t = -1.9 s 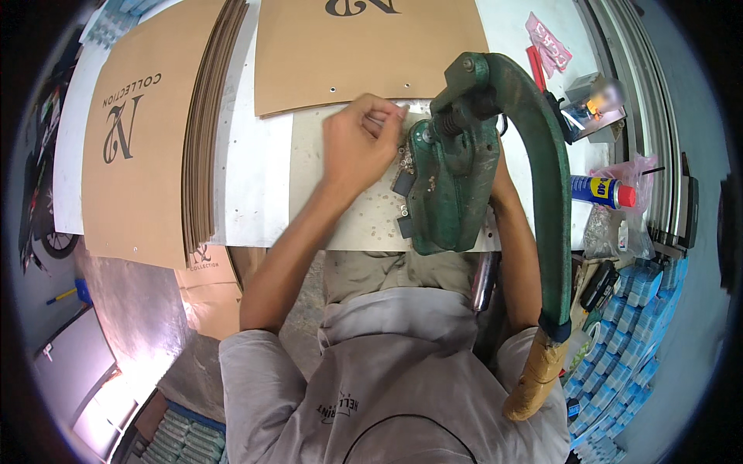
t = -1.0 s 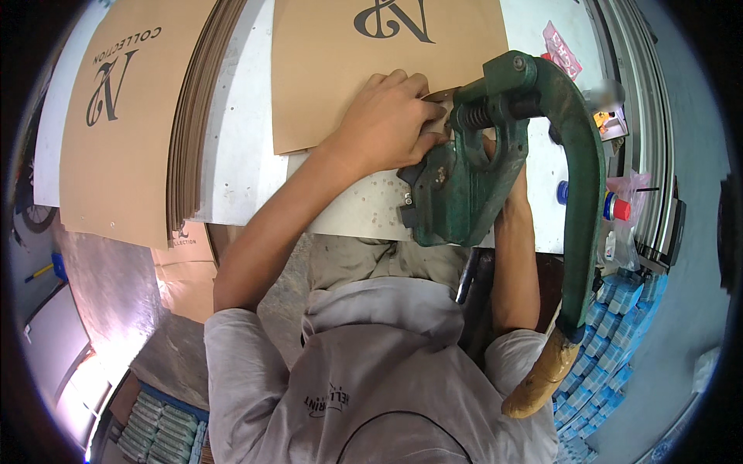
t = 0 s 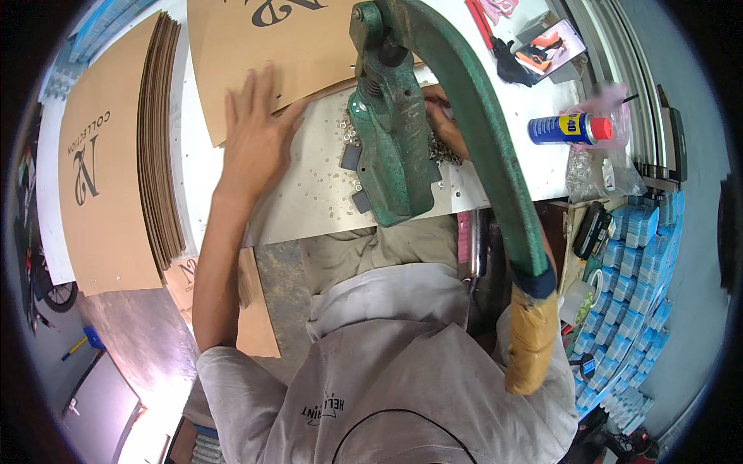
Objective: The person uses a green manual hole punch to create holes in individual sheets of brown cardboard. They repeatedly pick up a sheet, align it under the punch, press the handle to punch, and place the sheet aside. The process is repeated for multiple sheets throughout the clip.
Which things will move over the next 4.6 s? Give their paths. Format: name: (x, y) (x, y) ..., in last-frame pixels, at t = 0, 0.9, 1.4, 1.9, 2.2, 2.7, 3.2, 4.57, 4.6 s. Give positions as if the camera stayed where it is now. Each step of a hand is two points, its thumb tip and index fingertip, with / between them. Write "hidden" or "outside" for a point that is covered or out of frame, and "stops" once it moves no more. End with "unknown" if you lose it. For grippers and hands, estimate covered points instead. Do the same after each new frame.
brown cardboard bag with logo: (284, 41) (337, 32) (342, 41) outside (57, 133) (88, 182) (93, 188) stops
brown cardboard bag with logo: hidden outside outside outside outside outside outside (270, 36) (270, 38)
green punch lever with taped handle: (493, 157) (493, 157) (487, 124) (484, 138) stops
left hand: (285, 120)/(307, 89) (347, 102)/(355, 84) (369, 118)/(360, 95) (265, 66)/(270, 55) (74, 237)/(84, 225) (117, 295)/(120, 289) (124, 298)/(127, 300) (324, 81)/(346, 60) (326, 87)/(350, 67)
right hand: (431, 101)/(426, 91) (407, 89)/(401, 92) (522, 408)/(509, 264) (499, 133)/(493, 103) (429, 143)/(424, 129) (448, 141)/(438, 129) (431, 122)/(425, 116) (408, 82)/(400, 79) (410, 84)/(401, 81)

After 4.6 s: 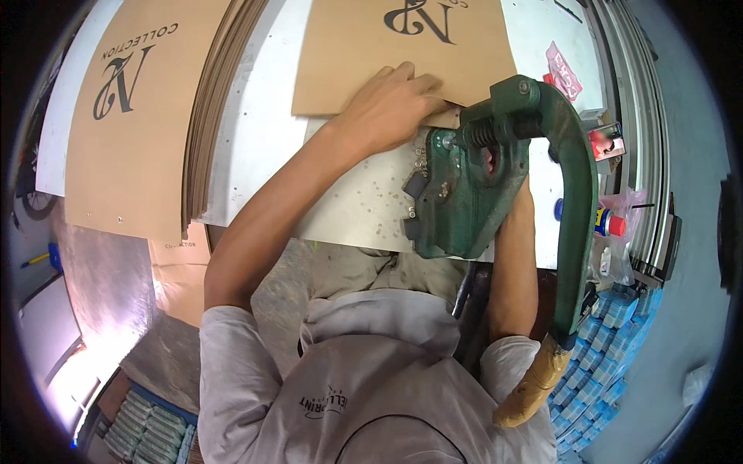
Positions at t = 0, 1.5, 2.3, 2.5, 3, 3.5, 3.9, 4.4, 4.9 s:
brown cardboard bag with logo: (404, 41) (422, 42) (409, 49) (403, 45) (433, 51) (447, 58) (452, 72) (443, 4) (416, 19)
green punch lever with taped handle: (578, 215) (578, 215) (578, 215) (578, 215) (578, 215) (578, 215) (539, 204) (574, 224) (574, 224)
left hand: (418, 107)/(446, 98) (407, 126)/(425, 108) (357, 111)/(399, 91) (360, 109)/(402, 89) (415, 122)/(431, 105) (449, 148)/(450, 131) (446, 143)/(450, 126) (389, 39)/(395, 32) (440, 83)/(433, 82)
right hand: (483, 135)/(475, 127) (493, 190)/(495, 171) (479, 169)/(483, 152) (463, 159)/(467, 145) (487, 135)/(479, 131) (499, 152)/(494, 156) (475, 326)/(470, 277) (507, 197)/(507, 179) (482, 193)/(487, 183)

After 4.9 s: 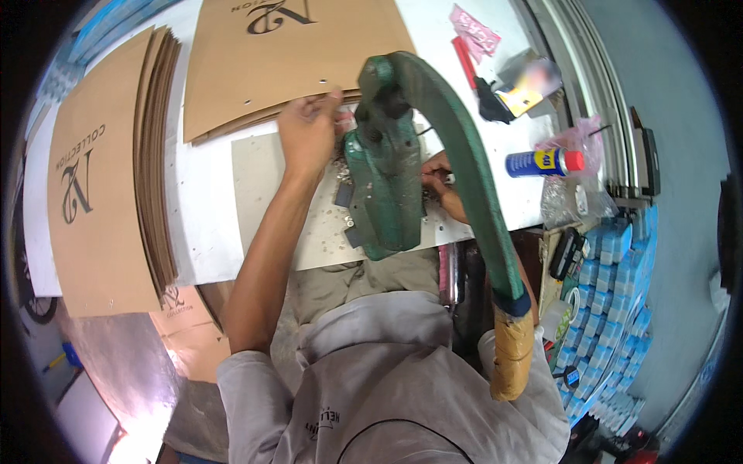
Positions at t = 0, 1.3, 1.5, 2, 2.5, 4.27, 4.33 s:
brown cardboard bag with logo: (290, 46) (293, 62) (295, 60) (293, 59) (294, 55) (298, 80) (298, 83)
left hand: (342, 93)/(338, 94) (321, 120)/(316, 103) (322, 120)/(317, 102) (321, 120)/(316, 104) (318, 120)/(315, 102) (334, 137)/(346, 122) (343, 143)/(354, 128)
right hand: (424, 182)/(428, 170) (414, 169)/(416, 153) (412, 171)/(413, 153) (411, 177)/(415, 156) (415, 170)/(413, 153) (405, 130)/(392, 128) (406, 137)/(396, 134)

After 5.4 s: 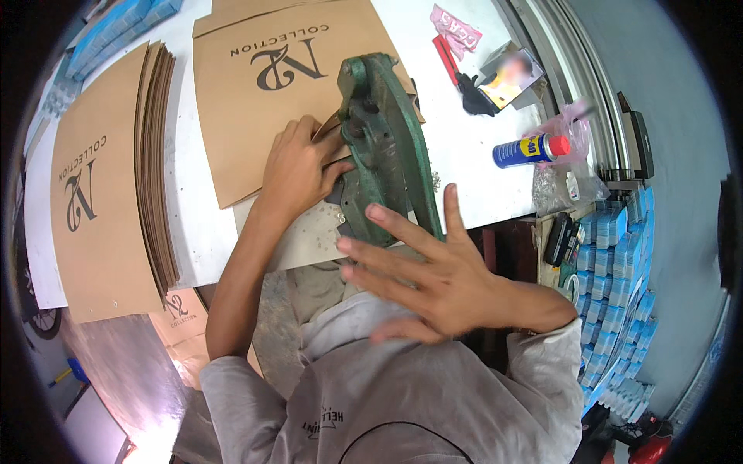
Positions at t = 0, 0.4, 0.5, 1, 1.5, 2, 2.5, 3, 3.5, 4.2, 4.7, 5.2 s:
brown cardboard bag with logo: (290, 87) (283, 65) (288, 64) (280, 62) (284, 75) (308, 68) (326, 67) (310, 70) (69, 199) (97, 199) stops
brown cardboard bag with logo: (238, 9) (238, 9) (238, 9) (238, 9) (238, 9) (238, 9) (238, 9) (238, 9) (238, 9) (238, 9) (238, 9) (255, 73)
green punch lever with taped handle: (418, 186) (456, 181) (456, 181) (456, 181) (456, 181) (456, 181) (456, 181) (420, 158) (451, 152) stops
left hand: (335, 158)/(335, 144) (301, 151)/(311, 127) (284, 156)/(289, 131) (267, 145)/(283, 119) (269, 146)/(294, 112) (311, 139)/(320, 118) (350, 153)/(343, 140) (330, 142)/(334, 126) (89, 254)/(87, 245) (127, 323)/(111, 342) (320, 100)/(315, 82) (315, 113)/(334, 97)
right hand: (392, 351)/(361, 285) (417, 182)/(410, 167) (412, 186)/(407, 174) (400, 162)/(397, 152) (364, 154)/(361, 132) (390, 115)/(384, 114) (445, 127)/(439, 119) (453, 379)/(392, 289) (424, 171)/(413, 156) (421, 154)/(417, 150) (369, 143)/(370, 137) (392, 105)/(378, 113)

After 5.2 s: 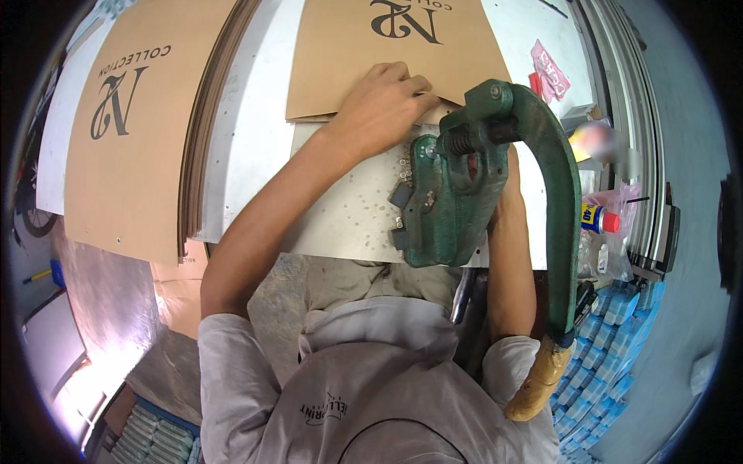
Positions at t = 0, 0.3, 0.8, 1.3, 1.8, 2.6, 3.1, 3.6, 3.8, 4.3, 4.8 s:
brown cardboard bag with logo: (392, 44) (374, 72) (383, 73) (410, 78) (399, 45) (399, 46) (412, 50) (431, 69) (432, 68) (422, 76) (347, 31)
green punch lever with taped handle: (564, 215) (564, 215) (564, 215) (517, 228) (565, 232) (565, 232) (565, 232) (565, 232) (565, 232) (537, 222) (567, 223)
left hand: (409, 107)/(433, 98) (415, 151)/(426, 137) (433, 159)/(430, 141) (422, 160)/(424, 141) (362, 118)/(380, 94) (348, 116)/(382, 93) (376, 130)/(405, 112) (430, 156)/(432, 141) (429, 158)/(428, 143) (416, 153)/(421, 138) (382, 40)/(379, 40)
right hand: (486, 129)/(469, 131) (467, 159)/(460, 147) (463, 159)/(458, 147) (430, 358)/(439, 287) (485, 204)/(488, 182) (459, 161)/(460, 157) (444, 164)/(448, 149) (467, 154)/(459, 159) (513, 175)/(507, 170) (502, 412)/(492, 313) (477, 188)/(478, 179)

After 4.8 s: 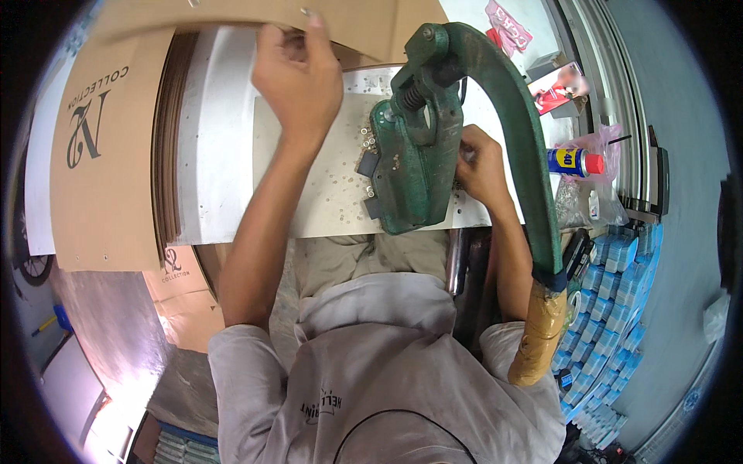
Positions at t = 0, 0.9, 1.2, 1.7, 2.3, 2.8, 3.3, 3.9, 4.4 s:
brown cardboard bag with logo: (279, 14) (327, 36) (321, 39) (332, 60) (312, 57) (317, 48) (332, 49) (344, 51) (368, 50)
green punch lever with taped handle: (531, 162) (531, 162) (531, 162) (531, 162) (516, 168) (543, 154) stops
left hand: (318, 16)/(317, 18) (327, 78)/(326, 68) (348, 87)/(356, 75) (391, 129)/(390, 111) (366, 118)/(378, 102) (321, 123)/(315, 104) (313, 94)/(301, 76) (307, 105)/(330, 84) (383, 119)/(386, 102)
right hand: (448, 148)/(446, 139) (409, 140)/(413, 118) (432, 92)/(422, 92) (463, 131)/(461, 127) (517, 327)/(497, 226) (440, 149)/(439, 135) (440, 149)/(442, 129) (422, 131)/(427, 112) (436, 114)/(428, 114)

